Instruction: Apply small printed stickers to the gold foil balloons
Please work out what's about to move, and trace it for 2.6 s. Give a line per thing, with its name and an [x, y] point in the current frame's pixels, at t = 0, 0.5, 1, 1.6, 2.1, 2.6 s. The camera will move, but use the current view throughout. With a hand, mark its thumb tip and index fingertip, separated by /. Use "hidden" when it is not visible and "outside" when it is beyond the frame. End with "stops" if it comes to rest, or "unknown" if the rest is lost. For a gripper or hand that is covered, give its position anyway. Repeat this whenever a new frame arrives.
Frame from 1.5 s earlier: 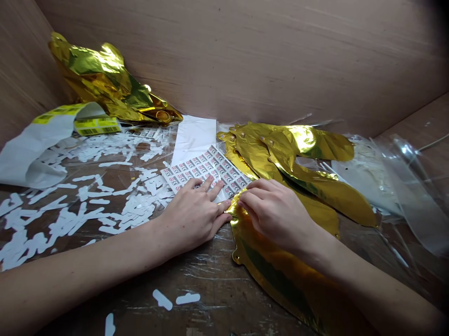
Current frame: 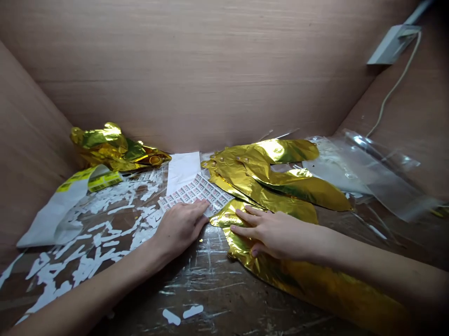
sheet of small printed stickers: [196, 195] [199, 190] [196, 188] [207, 197] [203, 197] [203, 197]
gold foil balloon: [302, 273] [302, 273] [302, 273] [302, 273] [304, 214] [306, 156]
left hand: [205, 216]/[210, 206] [208, 217]/[219, 211] [200, 208]/[212, 205] [199, 223]/[221, 221] [196, 225]/[212, 226] [205, 224]/[216, 225]
right hand: [251, 251]/[231, 230] [224, 218]/[223, 193] [235, 226]/[230, 208] [255, 226]/[237, 218] unknown

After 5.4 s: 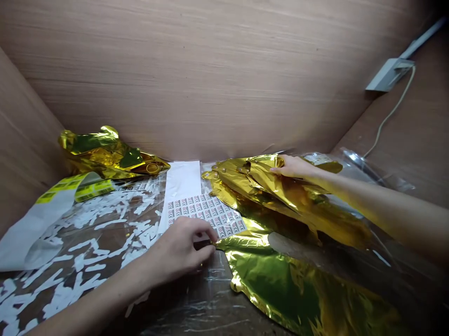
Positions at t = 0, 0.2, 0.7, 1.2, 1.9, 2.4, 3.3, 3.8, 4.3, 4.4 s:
sheet of small printed stickers: [205, 214] [205, 214] [205, 214] [203, 211] [198, 196] [200, 198] [209, 219] [207, 241] stops
gold foil balloon: [295, 196] [287, 203] [295, 209] stops
left hand: [211, 250]/[217, 248] [205, 243]/[210, 231] [205, 236]/[214, 227] [204, 229]/[213, 225] [203, 231]/[214, 226] [205, 227]/[216, 224] [214, 232]/[221, 236] [219, 243]/[225, 243] [217, 239]/[221, 249] [217, 241]/[219, 252]
right hand: [271, 171]/[278, 164] [280, 176]/[283, 165] [282, 277]/[258, 253] [252, 246]/[238, 231] [216, 234]/[216, 211] [223, 226]/[218, 221] [234, 230]/[228, 227] [230, 233]/[223, 237] [229, 233]/[227, 239] [228, 236]/[226, 240]

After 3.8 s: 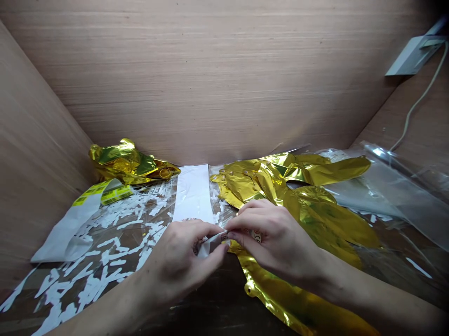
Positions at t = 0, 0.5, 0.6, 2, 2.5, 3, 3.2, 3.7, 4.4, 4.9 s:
sheet of small printed stickers: [213, 240] [213, 237] [213, 238] hidden hidden [211, 190] [224, 214] [221, 213] [223, 218] [214, 209]
gold foil balloon: [302, 301] [302, 301] [302, 301] [302, 301] [302, 301] [302, 301] [309, 304] [323, 305] [343, 315] [327, 319]
left hand: [222, 242]/[228, 242] [221, 238]/[226, 248] [221, 240]/[224, 251] unknown
right hand: [232, 233]/[226, 236] [232, 233]/[231, 238] [231, 235]/[230, 239] [251, 246]/[253, 247] [248, 242]/[245, 246] [247, 243]/[243, 248] [244, 244]/[238, 233] [242, 240]/[240, 237] [280, 322]/[264, 294] [279, 268]/[300, 260]

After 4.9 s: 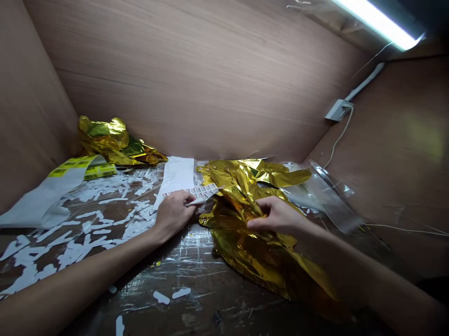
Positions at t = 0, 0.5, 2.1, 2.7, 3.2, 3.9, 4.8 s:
sheet of small printed stickers: [199, 194] [203, 193] [209, 209] [210, 196] [211, 202] [211, 202] [193, 197]
gold foil balloon: [270, 247] [314, 154] hidden [259, 176] stops
left hand: [194, 203]/[194, 205] [194, 206]/[196, 205] [201, 221]/[200, 218] [194, 200]/[199, 202] [214, 206]/[212, 206] [212, 205]/[204, 211] [203, 219]/[200, 221]
right hand: [246, 229]/[260, 225] [313, 114]/[317, 113] unknown

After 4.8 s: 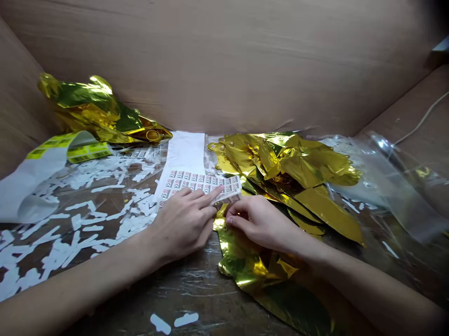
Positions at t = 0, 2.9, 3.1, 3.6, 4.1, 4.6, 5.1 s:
sheet of small printed stickers: [200, 187] [207, 182] [209, 186] [209, 204] [223, 217] [227, 218] [227, 220]
gold foil balloon: [277, 280] [297, 155] [290, 166] [323, 162] stops
left hand: [214, 218]/[210, 218] [188, 200]/[204, 206] [190, 201]/[205, 210] [225, 210]/[199, 203] [218, 208]/[190, 200] [220, 209]/[193, 194] [218, 208]/[189, 198]
right hand: [232, 219]/[230, 228] [295, 154]/[294, 161] [282, 161]/[275, 154] [228, 203]/[226, 205] [230, 212]/[228, 216] [235, 209]/[230, 211] [233, 208]/[228, 214]

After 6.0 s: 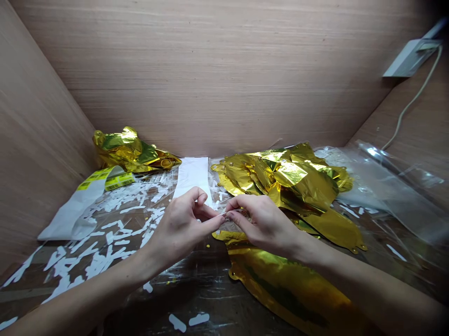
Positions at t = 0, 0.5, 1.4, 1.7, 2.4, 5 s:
sheet of small printed stickers: [226, 225] [226, 225] [220, 197] [214, 178] [215, 177] [204, 199]
left hand: [226, 215]/[200, 210] [225, 219]/[202, 215] [207, 191]/[196, 186] [191, 183]/[198, 184] [190, 185]/[199, 188] [221, 225]/[214, 210]
right hand: [230, 213]/[227, 218] [230, 218]/[229, 221] [263, 191]/[256, 191] [239, 235]/[240, 236] [234, 236]/[233, 239] unknown

